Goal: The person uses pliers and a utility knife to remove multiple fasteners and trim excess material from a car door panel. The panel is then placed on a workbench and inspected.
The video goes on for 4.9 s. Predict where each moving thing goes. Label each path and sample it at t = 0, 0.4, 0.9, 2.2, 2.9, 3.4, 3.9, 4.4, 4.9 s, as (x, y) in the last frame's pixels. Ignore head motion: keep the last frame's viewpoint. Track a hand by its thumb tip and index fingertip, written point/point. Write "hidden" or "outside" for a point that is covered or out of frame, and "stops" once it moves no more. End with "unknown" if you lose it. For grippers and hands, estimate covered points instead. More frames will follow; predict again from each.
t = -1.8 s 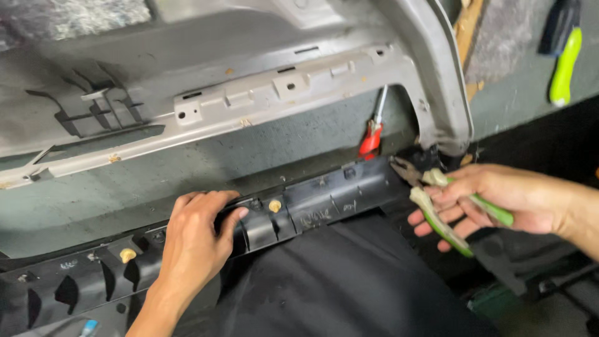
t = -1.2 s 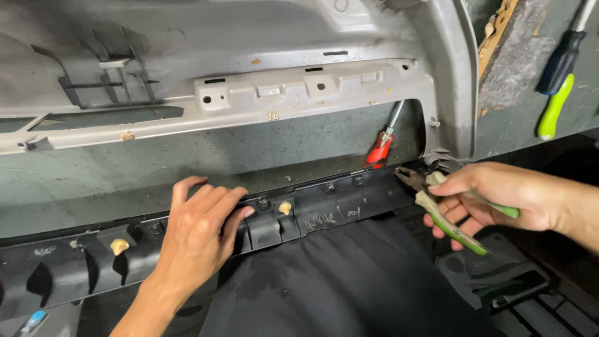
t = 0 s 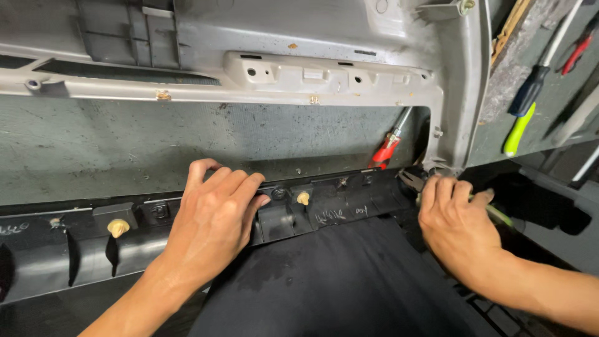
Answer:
green-handled pliers: (419, 185) (429, 192) (442, 199) (455, 214) (453, 223) (464, 214) (382, 214) (296, 236) (280, 222)
gray and black car door panel: (270, 53) (262, 51) (261, 53) (276, 50) (249, 25) (214, 8) (214, 8) (269, 7) (294, 4)
left hand: (264, 196)/(260, 180) (259, 195)/(256, 180) (261, 196)/(257, 181) (300, 191)/(294, 166) (403, 169)/(396, 158) (355, 148)/(345, 137) (272, 140)/(258, 121) (187, 203)/(172, 184) (195, 191)/(198, 190)
right hand: (438, 205)/(445, 177) (417, 191)/(427, 205) (437, 193)/(430, 212) (452, 240)/(444, 212) (449, 236)/(441, 219) (471, 236)/(438, 196) (389, 225)/(360, 209) (295, 235)/(286, 240) (273, 198)/(276, 235)

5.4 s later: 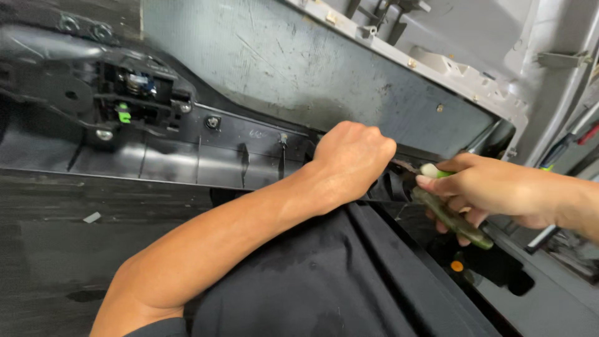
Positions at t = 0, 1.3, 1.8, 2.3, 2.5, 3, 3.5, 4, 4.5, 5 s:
green-handled pliers: (430, 187) (429, 194) (429, 188) (414, 180) (418, 179) (435, 186) (428, 185) (413, 183) (463, 170) (434, 172)
gray and black car door panel: (445, 50) (445, 44) (444, 44) (453, 43) (451, 44) (446, 43) (445, 42) (457, 51) (440, 52) (467, 31)
left hand: (364, 166)/(368, 165) (367, 164)/(370, 163) (367, 165)/(372, 164) (371, 165)/(376, 165) (369, 167)/(375, 166) (371, 165)/(373, 165) (368, 166)/(372, 166) (372, 167)/(375, 167) (374, 162)/(360, 157) (333, 22)/(340, 25)
right hand: (426, 179)/(440, 184) (433, 191)/(422, 208) (429, 178)/(420, 205) (437, 206)/(444, 171) (441, 203)/(446, 180) (432, 183)/(437, 200) (421, 176)/(423, 194) (439, 206)/(445, 189) (474, 176)/(444, 177) (443, 179)/(415, 176)

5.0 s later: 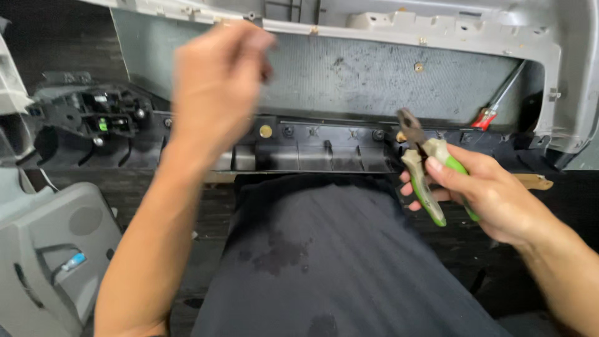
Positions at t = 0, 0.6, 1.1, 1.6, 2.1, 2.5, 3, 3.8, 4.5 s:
green-handled pliers: (424, 156) (379, 179) (382, 174) (346, 164) (374, 174) (376, 142) (425, 127) (399, 144) (264, 144)
gray and black car door panel: (384, 15) (398, 46) (391, 45) (367, 53) (355, 60) (334, 70) (328, 39) (328, 39) (271, 41)
left hand: (258, 44)/(270, 45) (315, 202)/(305, 168) (330, 195)/(335, 185) (329, 196)/(333, 179) (327, 194)/(335, 181) (321, 197)/(326, 187) (323, 153)/(317, 153) (26, 165)/outside (197, 164)/(196, 142)
right hand: (431, 162)/(409, 164) (373, 165)/(385, 197) (367, 152)/(388, 191) (386, 169)/(375, 132) (358, 150)/(384, 194) (371, 163)/(364, 125) (410, 149)/(415, 119) (401, 153)/(381, 152) (251, 145)/(281, 157)

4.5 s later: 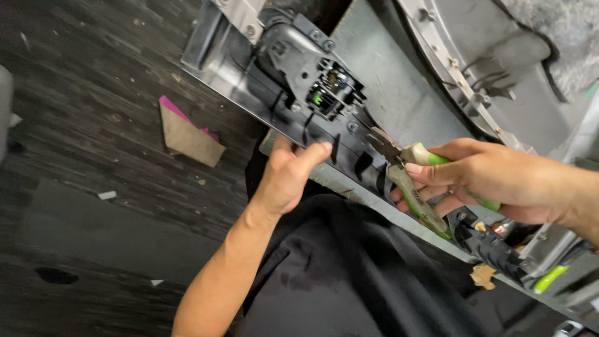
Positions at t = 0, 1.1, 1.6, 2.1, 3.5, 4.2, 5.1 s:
green-handled pliers: (408, 168) (410, 138) (413, 135) (404, 132) (398, 145) (406, 119) (463, 136)
gray and black car door panel: (515, 117) (476, 57) (481, 54) (488, 52) (493, 66) (481, 49) (531, 79)
left hand: (326, 145)/(329, 123) (335, 149)/(330, 122) (333, 147)/(330, 125) (333, 145)/(328, 114) (327, 145)/(324, 125) (321, 142)/(314, 129) (355, 52)/(354, 25)
right hand: (409, 166)/(402, 184) (398, 134)/(423, 157) (397, 140)/(430, 158) (390, 139)/(427, 159) (405, 139)/(416, 166) (413, 138)/(442, 122) (464, 145)/(450, 152)

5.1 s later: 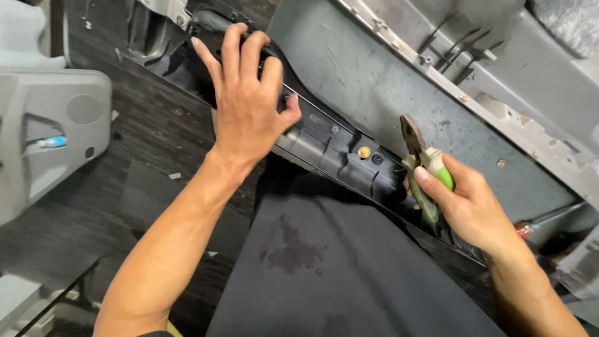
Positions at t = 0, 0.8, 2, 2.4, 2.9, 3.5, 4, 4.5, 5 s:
green-handled pliers: (422, 166) (423, 166) (434, 156) (352, 171) (338, 145) (347, 124) (354, 139) (338, 119) (379, 103)
gray and black car door panel: (510, 98) (503, 89) (503, 89) (503, 89) (511, 66) (516, 67) (509, 59) (511, 53) (502, 58)
left hand: (290, 99)/(276, 80) (281, 101)/(291, 86) (288, 70)/(284, 71) outside (244, 140)/(256, 113) (274, 137)/(287, 132) (276, 140)/(285, 146) (274, 140)/(288, 146) (262, 140)/(270, 145)
right hand: (420, 175)/(412, 181) (420, 173)/(410, 178) (430, 164)/(425, 173) (360, 164)/(347, 185) (344, 126)/(341, 171) (366, 150)/(349, 140) (347, 152)/(374, 169) (329, 120)/(350, 145) (368, 124)/(396, 123)

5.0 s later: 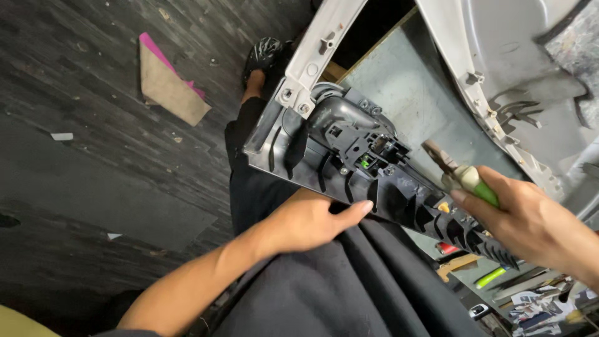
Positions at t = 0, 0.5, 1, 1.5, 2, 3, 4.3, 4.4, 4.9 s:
green-handled pliers: (462, 178) (468, 188) (483, 182) (402, 196) (387, 198) (370, 192) (378, 207) (373, 206) (363, 195)
gray and black car door panel: (533, 136) (540, 130) (540, 119) (536, 128) (522, 132) (518, 151) (512, 167) (512, 169) (520, 167)
left hand: (364, 214)/(354, 206) (411, 174)/(402, 166) (415, 160)/(404, 160) (311, 113)/(314, 126) (323, 157)/(334, 143) (329, 163)/(339, 158) (328, 162)/(339, 158) (327, 161)/(338, 158) (332, 165)/(341, 152)
right hand: (453, 199)/(473, 200) (460, 198)/(462, 205) (487, 189)/(471, 197) (421, 196)/(397, 204) (400, 190)/(401, 214) (401, 194)/(403, 165) (387, 197)/(376, 230) (383, 198)/(369, 232) (364, 178)/(357, 217)

